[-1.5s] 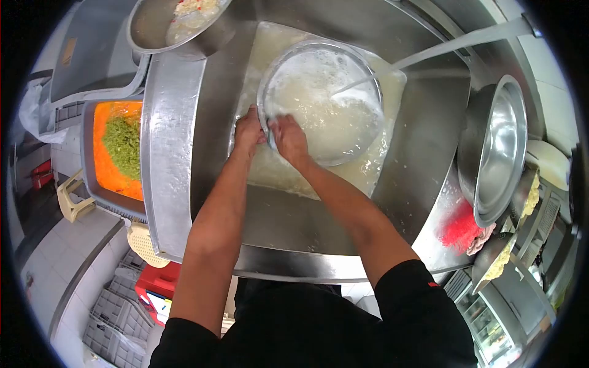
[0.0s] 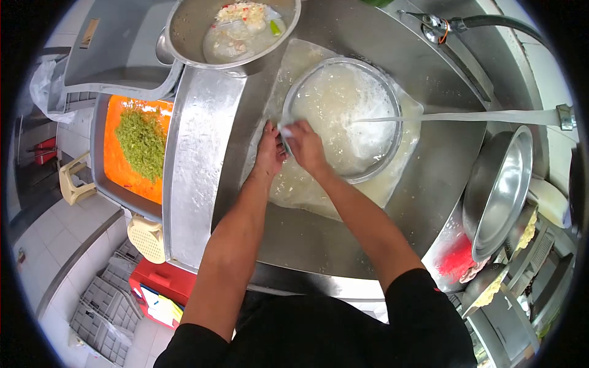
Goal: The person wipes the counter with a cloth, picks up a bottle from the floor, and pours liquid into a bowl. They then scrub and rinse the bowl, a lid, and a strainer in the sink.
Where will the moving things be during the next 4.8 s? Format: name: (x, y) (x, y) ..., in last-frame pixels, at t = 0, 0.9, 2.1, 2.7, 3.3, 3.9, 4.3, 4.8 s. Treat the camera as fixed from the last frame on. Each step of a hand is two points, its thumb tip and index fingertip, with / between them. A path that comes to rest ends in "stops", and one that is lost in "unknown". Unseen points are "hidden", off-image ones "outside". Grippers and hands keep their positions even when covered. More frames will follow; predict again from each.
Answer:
round steel bowl: (342, 120) (342, 121) (346, 120) (345, 122) (346, 125) (347, 134) (349, 135) (355, 135)
blue scrubbing cloth: (287, 133) (289, 136) (299, 79) (321, 177) (384, 153) (346, 119) (314, 94) (326, 80)
left hand: (270, 122)/(287, 126) (273, 121)/(289, 126) (297, 146)/(294, 132) (289, 134)/(293, 139) (292, 131)/(294, 140) (295, 138)/(295, 137) (298, 143)/(297, 124) (309, 153)/(302, 134)
right hand: (293, 140)/(287, 129) (290, 133)/(288, 122) (297, 80)/(299, 70) (321, 177)/(319, 167) (379, 171)/(377, 164) (359, 179)/(358, 174) (311, 94)/(323, 85) (328, 77)/(334, 70)

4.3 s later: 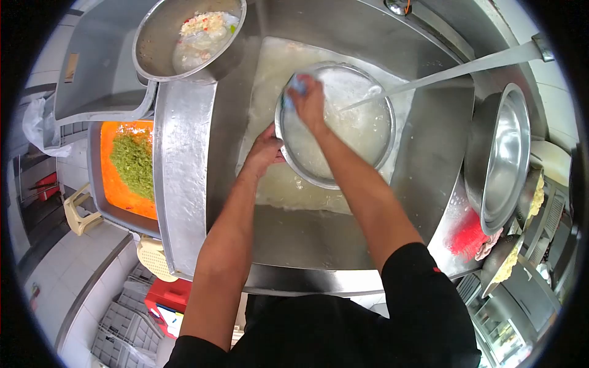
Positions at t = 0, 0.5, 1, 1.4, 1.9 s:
round steel bowl: (335, 125) (341, 125) (338, 123) (334, 111) (332, 115)
blue scrubbing cloth: (294, 90) (304, 74) (305, 72) (279, 86) (278, 87)
left hand: (285, 141)/(282, 123) (297, 149)/(288, 132) (294, 150)/(290, 136) (291, 143)/(290, 133) (288, 145)/(285, 134)
right hand: (290, 91)/(301, 80) (305, 72)/(310, 63) (304, 68)/(310, 60) (276, 91)/(280, 77) (279, 88)/(282, 76)

